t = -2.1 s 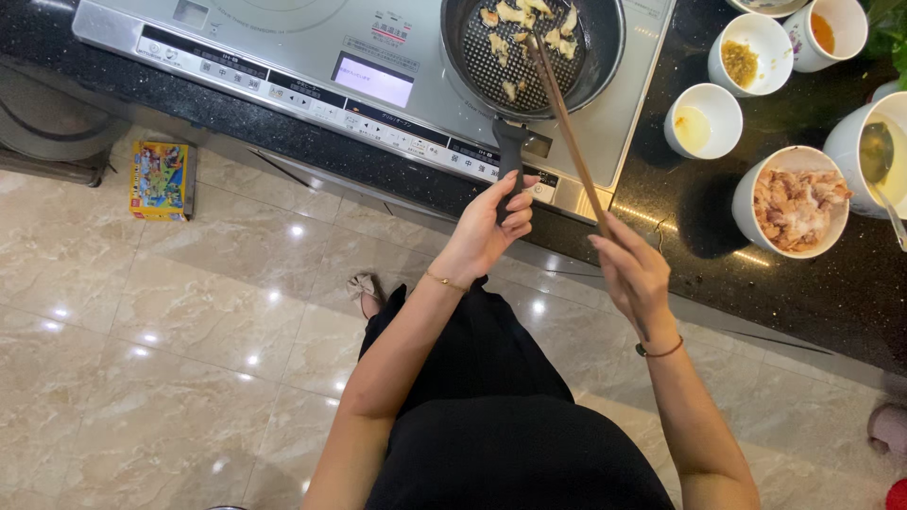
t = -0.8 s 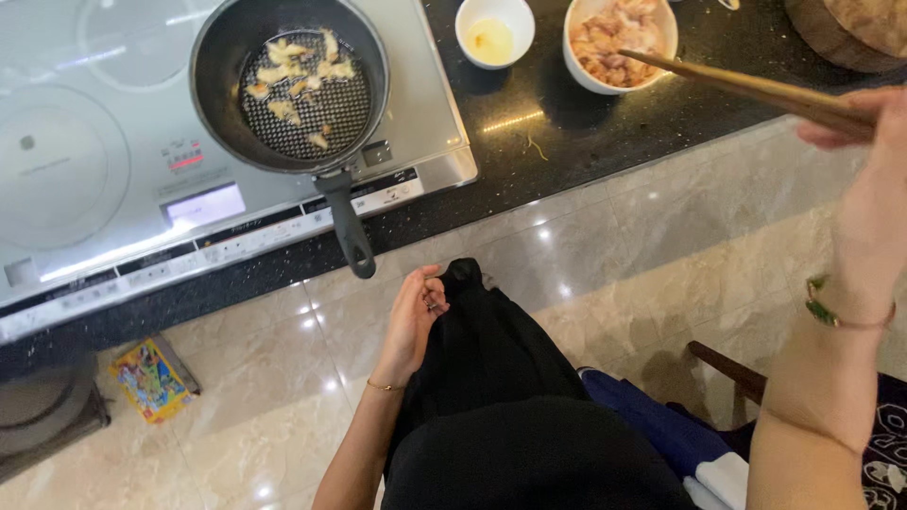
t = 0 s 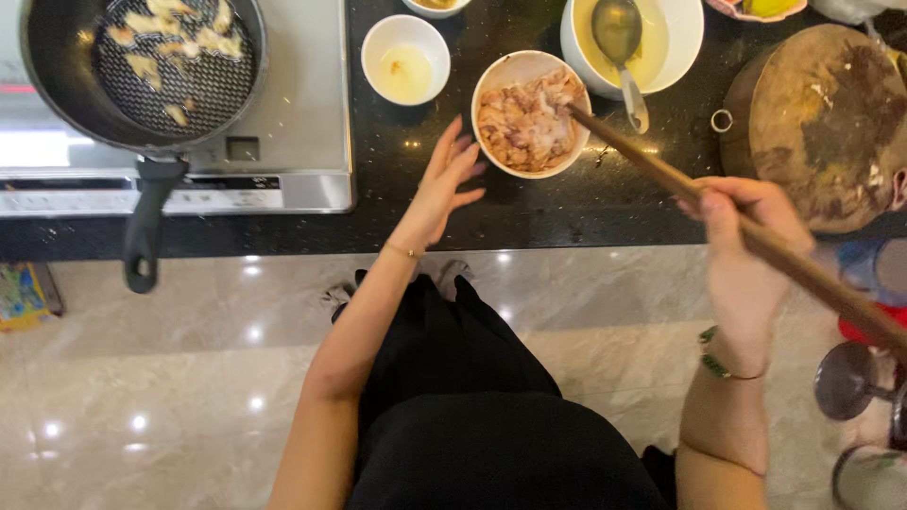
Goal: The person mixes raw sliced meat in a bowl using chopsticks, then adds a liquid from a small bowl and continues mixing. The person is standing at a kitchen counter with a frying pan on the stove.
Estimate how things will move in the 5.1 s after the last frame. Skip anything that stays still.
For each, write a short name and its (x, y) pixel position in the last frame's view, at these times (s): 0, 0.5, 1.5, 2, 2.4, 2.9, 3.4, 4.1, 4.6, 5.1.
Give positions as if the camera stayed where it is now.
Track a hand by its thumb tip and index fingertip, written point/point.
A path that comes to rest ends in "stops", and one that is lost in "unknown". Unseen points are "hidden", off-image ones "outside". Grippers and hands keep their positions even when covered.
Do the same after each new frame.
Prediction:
long wooden chopsticks: (737, 227) (629, 267) (626, 284) (677, 305) (600, 281) (621, 325) (685, 217) (678, 302) (593, 301) (666, 315)
white bowl of raw sliced meat: (531, 115) (525, 122) (509, 141) stops
left hand: (470, 150)/(457, 121) (474, 151)/(464, 115) (483, 183)/(454, 152) (480, 185)/(450, 154) (484, 186)/(454, 151) (483, 185)/(453, 152) (481, 191)/(455, 154) (483, 188)/(458, 148) stops
right hand: (715, 192)/(709, 193) (586, 210)/(589, 202) (567, 239)/(568, 225) (638, 260)/(639, 255) (579, 242)/(579, 234) (582, 290)/(584, 275) (640, 181)/(634, 186) (603, 272)/(608, 258) (565, 268)/(562, 253) (615, 256)/(621, 255)

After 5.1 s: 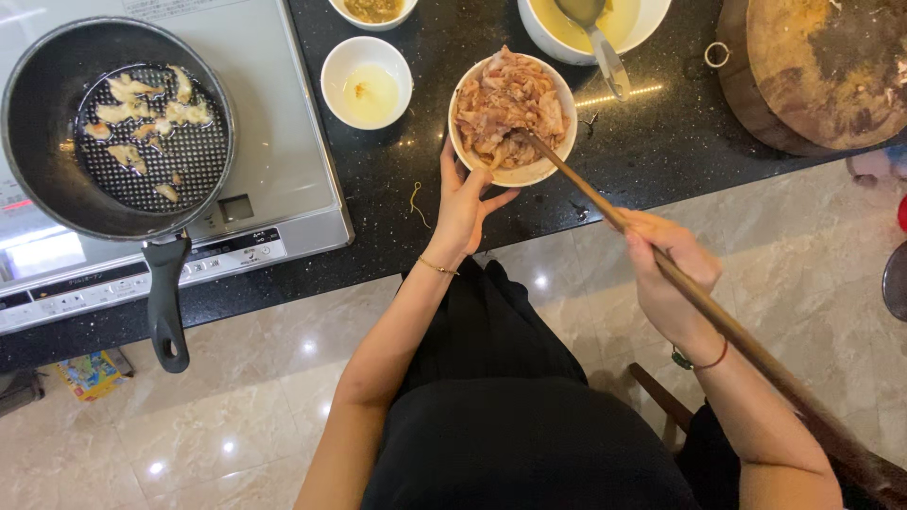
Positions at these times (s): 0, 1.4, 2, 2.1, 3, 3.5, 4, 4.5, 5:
long wooden chopsticks: (694, 295) (726, 151) (704, 297) (725, 296) (606, 310) (662, 260) (652, 280) (709, 257) (640, 252)
left hand: (486, 175)/(457, 130) (488, 176)/(464, 128) (483, 172)/(459, 124) (483, 172)/(458, 127) (485, 176)/(456, 125) (483, 174)/(456, 129) (486, 167)/(459, 127) (488, 173)/(458, 132) (424, 146)/(460, 125)
right hand: (633, 233)/(639, 232) (674, 109)/(674, 127) (637, 252)/(639, 245) (670, 244)/(670, 243) (572, 276)/(576, 269) (598, 204)/(601, 203) (565, 222)/(564, 216) (657, 199)/(659, 207) (591, 165)/(591, 178)

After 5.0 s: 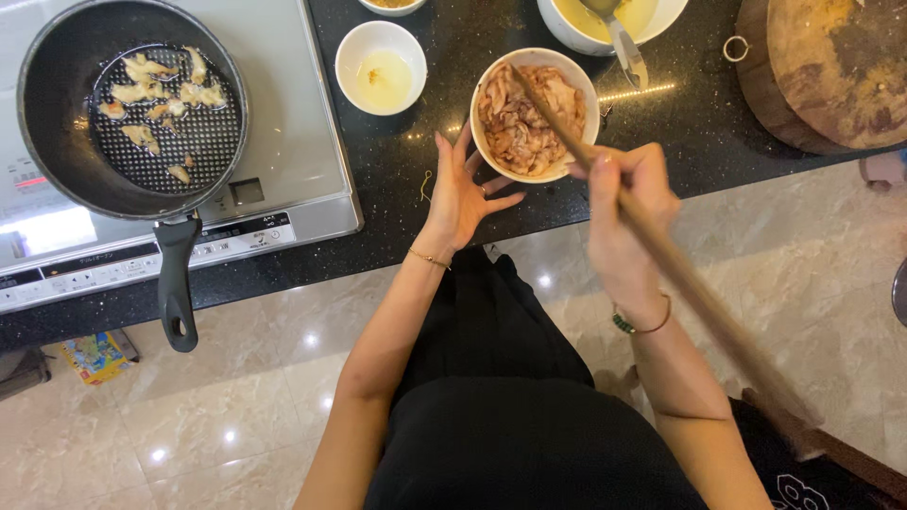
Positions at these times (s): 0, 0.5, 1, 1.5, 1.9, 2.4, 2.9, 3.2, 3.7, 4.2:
long wooden chopsticks: (652, 244) (624, 310) (728, 285) (700, 244) (696, 205) (693, 221) (720, 289) (732, 243) (707, 306) (715, 313)
left hand: (434, 136)/(471, 117) (439, 132)/(470, 112) (427, 128)/(469, 110) (457, 127)/(465, 101) (460, 118)/(472, 100) (441, 110)/(475, 96) (450, 109)/(472, 95) (449, 113)/(469, 100) (447, 111)/(473, 99) (485, 139)/(460, 103)
right hand: (604, 155)/(603, 168) (563, 230)/(571, 239) (623, 229)/(634, 226) (618, 203)/(621, 188) (642, 155)/(648, 169) (639, 171)/(649, 183) (614, 243)/(625, 239) (647, 197)/(659, 207) (607, 241)/(623, 246) (621, 247)/(635, 237)

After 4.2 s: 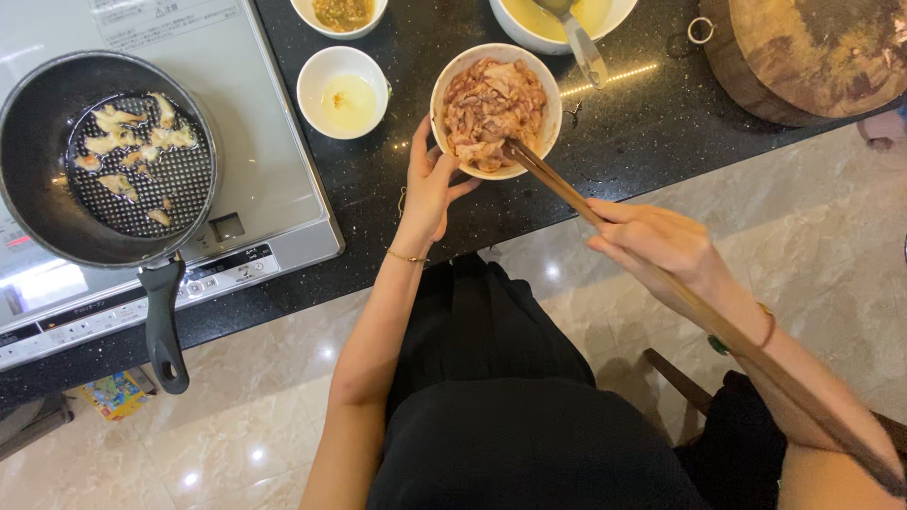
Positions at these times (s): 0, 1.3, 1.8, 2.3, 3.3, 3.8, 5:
long wooden chopsticks: (694, 305) (622, 244) (660, 275) (691, 164) (706, 163) (696, 175) (700, 281)
left hand: (458, 148)/(432, 114) (454, 153)/(430, 118) (454, 156)/(430, 119) (456, 159)/(431, 121) (463, 159)/(432, 121) (463, 168)/(434, 124) (462, 168)/(433, 123)
right hand: (596, 245)/(608, 235) (565, 187)/(570, 190) (580, 230)/(589, 224) (642, 131)/(652, 138) (662, 143)/(675, 149) (651, 139)/(649, 153) (613, 234)/(629, 232)

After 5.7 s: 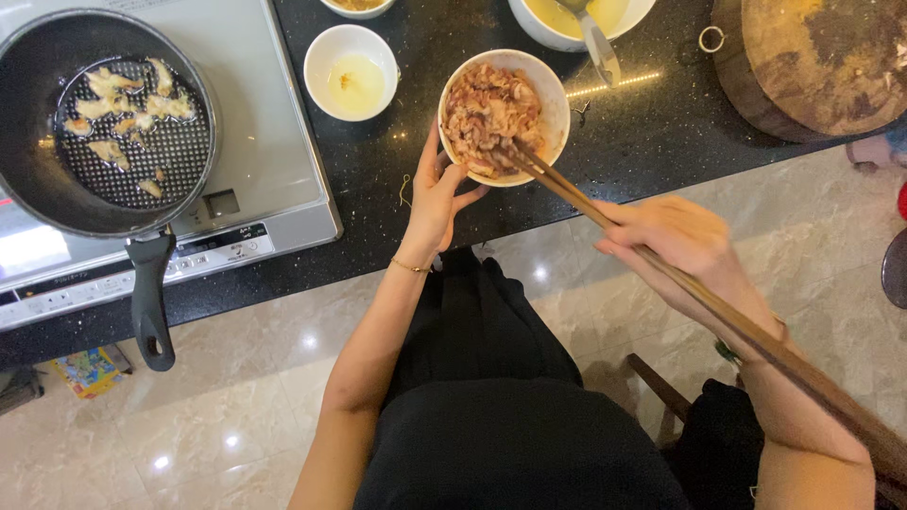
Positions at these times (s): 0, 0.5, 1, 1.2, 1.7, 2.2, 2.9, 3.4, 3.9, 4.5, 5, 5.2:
long wooden chopsticks: (701, 295) (716, 199) (699, 234) (705, 222) (701, 232) (697, 223) (724, 176) (732, 155) (726, 144) (730, 168) (746, 169) (755, 167)
small white bowl of pale yellow liquid: (351, 72) (351, 72) (351, 72) (351, 72) (353, 59) (330, 28) (479, 62) (503, 60) (510, 55) (481, 68) (495, 111) (518, 114)
left hand: (465, 160)/(439, 116) (468, 162)/(439, 120) (452, 153)/(420, 129) (364, 121)/(341, 116) (345, 101)/(330, 84) (313, 74)/(303, 50) (453, 109)/(427, 48) (476, 111)/(452, 34) (479, 107)/(461, 27) (455, 117)/(429, 53) (484, 157)/(450, 102) (510, 161)/(476, 106)
right hand: (602, 242)/(613, 237) (662, 162)/(677, 169) (644, 216)/(660, 218) (667, 201)/(685, 210) (660, 211)/(674, 215) (655, 201)/(671, 205) (666, 157)/(679, 165) (649, 135)/(668, 145) (643, 125)/(658, 135) (686, 142)/(694, 156) (770, 151)/(774, 166) (789, 154)/(789, 169)

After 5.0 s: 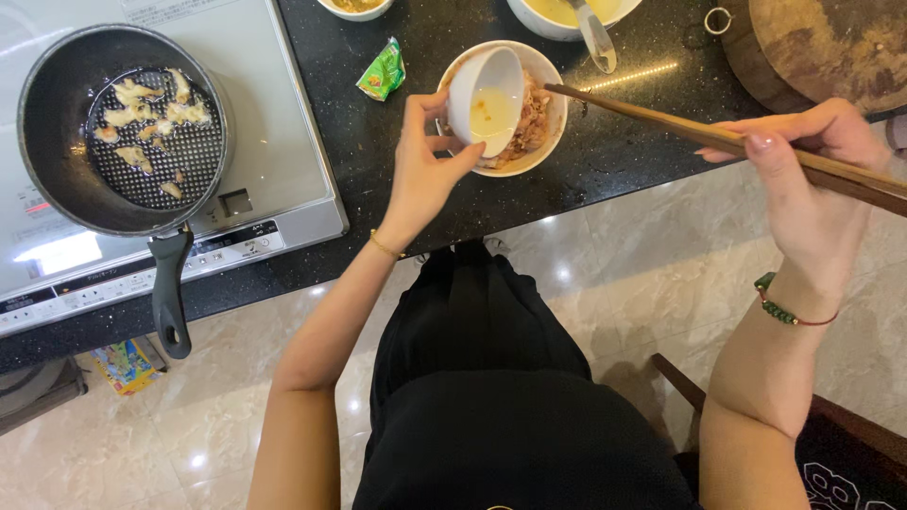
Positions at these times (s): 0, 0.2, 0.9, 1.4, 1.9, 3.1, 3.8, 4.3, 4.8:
long wooden chopsticks: (737, 144) (747, 142) (743, 119) (700, 149) (693, 162) (685, 180) (678, 250) (677, 158) (676, 129)
small white bowl of pale yellow liquid: (486, 101) (510, 102) (460, 26) (359, 48) (362, 61) stops
left hand: (480, 148)/(446, 95) (506, 150)/(471, 98) (431, 76)/(413, 40) (345, 90)/(350, 72) (357, 100)/(352, 88) (472, 163)/(438, 129) (469, 154)/(435, 119) (471, 155)/(437, 120) (475, 157)/(443, 117)
right hand: (759, 124)/(766, 140) (781, 126)/(784, 142) (819, 131)/(804, 140) (712, 129)/(718, 143) (688, 140)/(697, 154) (586, 143)/(587, 144) (578, 214)/(583, 197) (612, 135)/(620, 136) (580, 110)/(585, 111)

